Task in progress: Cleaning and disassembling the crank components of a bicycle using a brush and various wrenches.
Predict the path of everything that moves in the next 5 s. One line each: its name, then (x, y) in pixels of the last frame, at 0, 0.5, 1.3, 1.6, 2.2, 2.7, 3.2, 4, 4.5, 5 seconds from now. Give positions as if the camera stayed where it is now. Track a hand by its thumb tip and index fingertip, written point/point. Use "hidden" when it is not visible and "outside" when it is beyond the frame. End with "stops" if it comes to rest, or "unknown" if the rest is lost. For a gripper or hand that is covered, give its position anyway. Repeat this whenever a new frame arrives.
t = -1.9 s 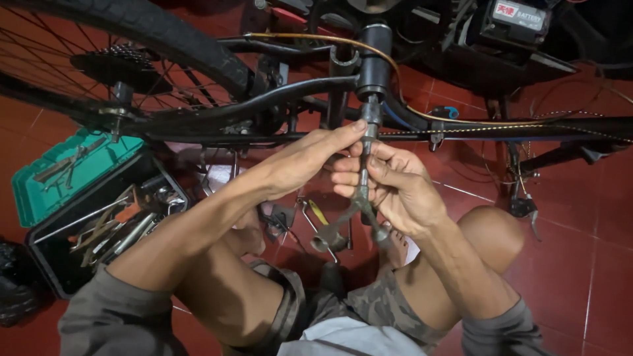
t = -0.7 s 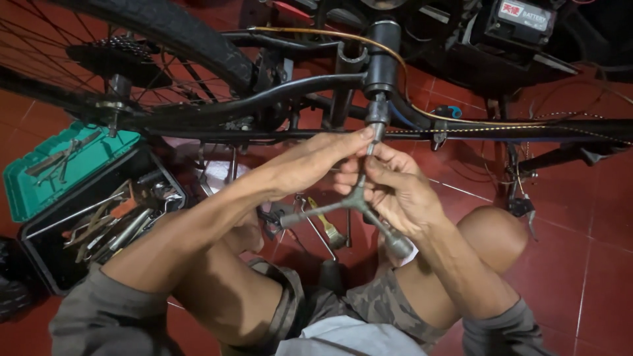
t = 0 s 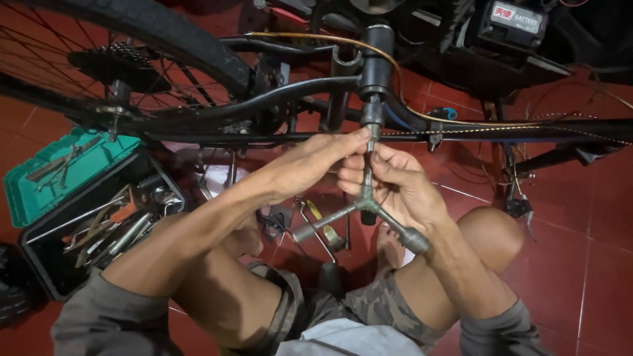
Y-shaped socket wrench: (366, 202) (357, 206) (386, 219) (370, 213) (371, 205) (363, 202) (367, 204) (377, 196) (380, 195) (387, 205)
left hand: (365, 131)/(363, 161) (370, 141)/(381, 144) (368, 134)/(372, 127) (363, 131)/(369, 128) (380, 159)/(371, 153) (388, 188)/(360, 172) (381, 169)/(371, 190) (383, 165)/(382, 184) (379, 168)/(390, 181) (392, 169)/(402, 175)
right hand: (370, 159)/(354, 150) (354, 172)/(353, 161) (375, 186)/(380, 182) (368, 162)/(362, 170) (374, 146)/(361, 160) (363, 137)/(355, 150) (384, 109)/(408, 98) (373, 116)/(381, 99) (366, 111)/(367, 92) (387, 107)/(387, 91)

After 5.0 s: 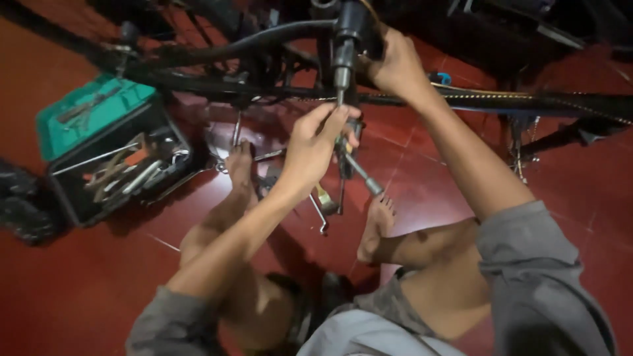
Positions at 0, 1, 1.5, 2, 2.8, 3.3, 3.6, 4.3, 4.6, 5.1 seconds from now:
Y-shaped socket wrench: (341, 143) (326, 140) (312, 158) (321, 149) (327, 154) (327, 152) (332, 146) (334, 140) (323, 152) (325, 149)
left hand: (344, 108)/(358, 117) (327, 122)/(327, 91) (313, 126)/(312, 94) (312, 127)/(327, 92) (325, 130)/(330, 93) (328, 125)/(332, 93) (342, 118)/(335, 95) (346, 125)/(349, 110) (330, 116)/(327, 97) (335, 114)/(332, 93)
right hand: (361, 60)/(361, 44) (353, 57)/(357, 41) (351, 58)/(357, 43) (347, 59)/(357, 46) (354, 60)/(359, 49) stops

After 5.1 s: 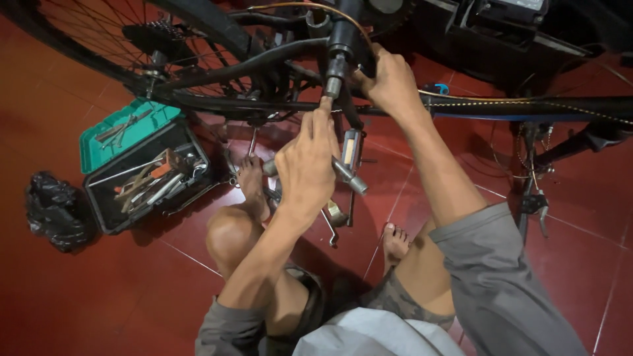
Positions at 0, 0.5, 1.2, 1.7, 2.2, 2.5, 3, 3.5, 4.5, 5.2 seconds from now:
left hand: (329, 122)/(326, 103) (310, 143)/(322, 97) (335, 117)/(328, 105) (333, 128)/(332, 110) (320, 123)/(321, 103) (319, 134)/(323, 95) (333, 116)/(331, 102) (322, 119)/(335, 101) stops

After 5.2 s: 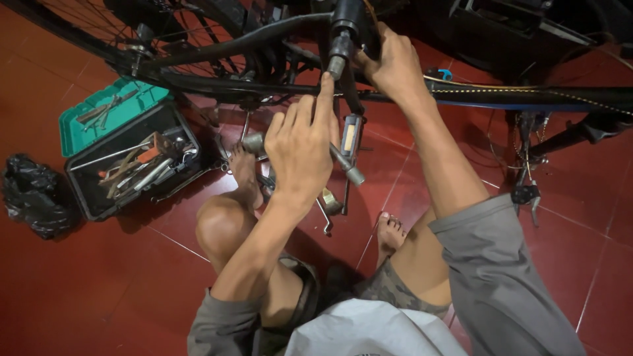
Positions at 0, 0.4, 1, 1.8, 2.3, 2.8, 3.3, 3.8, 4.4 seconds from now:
Y-shaped socket wrench: (315, 138) (320, 140) (327, 133) (317, 134) (288, 118) (304, 96) (305, 93) (300, 97) (307, 96)
left hand: (323, 105)/(325, 75) (313, 108)/(330, 77) (332, 114)/(336, 98) (316, 114)/(325, 94) (285, 81)/(301, 104) (331, 65)/(310, 81) (324, 64)/(312, 80) (323, 64)/(303, 81) (339, 66)/(311, 77)
right hand: (352, 53)/(364, 41) (351, 52)/(364, 35) (349, 51)/(364, 39) (351, 55)/(368, 35) (375, 43)/(363, 11) (350, 61)/(359, 16) (336, 57)/(361, 16) (346, 59)/(358, 17) (372, 35)/(358, 17)

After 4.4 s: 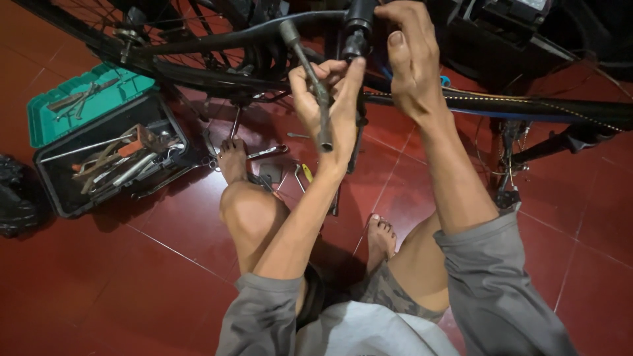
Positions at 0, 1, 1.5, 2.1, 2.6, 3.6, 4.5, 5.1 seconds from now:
Y-shaped socket wrench: (320, 93) (312, 103) (282, 144) (275, 196) (315, 208) (318, 205) (289, 194) (294, 166)
small dark crank nut: (354, 56) (342, 75) (325, 129) (295, 188) hidden hidden hidden hidden
left hand: (355, 63)/(325, 74) (343, 76)/(317, 86) (320, 135)/(299, 129) (287, 186)/(281, 191) (322, 191)/(322, 194) (320, 192)/(326, 192) (299, 162)/(311, 143) (313, 136)/(326, 119)
right hand: (397, 34)/(378, 15) (356, 58)/(373, 21) (327, 132)/(320, 118) (295, 194)/(296, 187) (347, 189)/(352, 186) (330, 203)/(328, 195) (356, 95)/(353, 63) (346, 107)/(333, 72)

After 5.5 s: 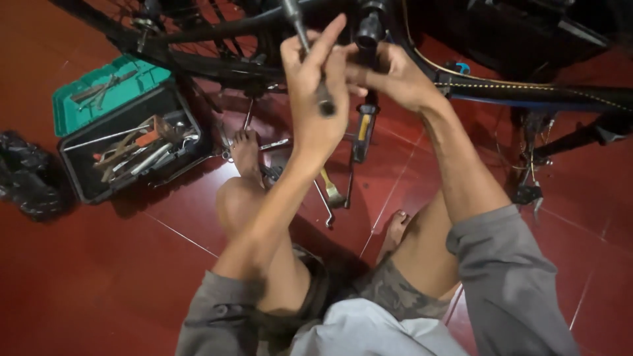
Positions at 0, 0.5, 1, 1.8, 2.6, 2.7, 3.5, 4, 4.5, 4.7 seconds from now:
Y-shaped socket wrench: (315, 69) (340, 68) (335, 57) (333, 108) (330, 135) (327, 134) (324, 139) (363, 185) (356, 208) (356, 214)
black crank arm with pedal: (369, 102) (368, 100) (372, 94) (369, 93) (351, 93) (348, 97) (350, 138) stops
left hand: (338, 50)/(340, 18) (362, 44)/(359, 12) (356, 42)/(363, 16) (354, 89)/(357, 59) (350, 111)/(352, 82) (346, 110)/(349, 84) (342, 114)/(336, 85) (384, 182)/(386, 173) (365, 211)/(360, 194) (361, 218)/(358, 198)
right hand: (345, 70)/(338, 61) (350, 39)/(362, 69) (390, 51)/(391, 35) (383, 68)/(385, 13) (365, 38)/(377, 38) (364, 39)/(375, 42) (366, 84)/(381, 53) (375, 169)/(370, 169) (365, 184)/(368, 196) (360, 208)/(361, 211)

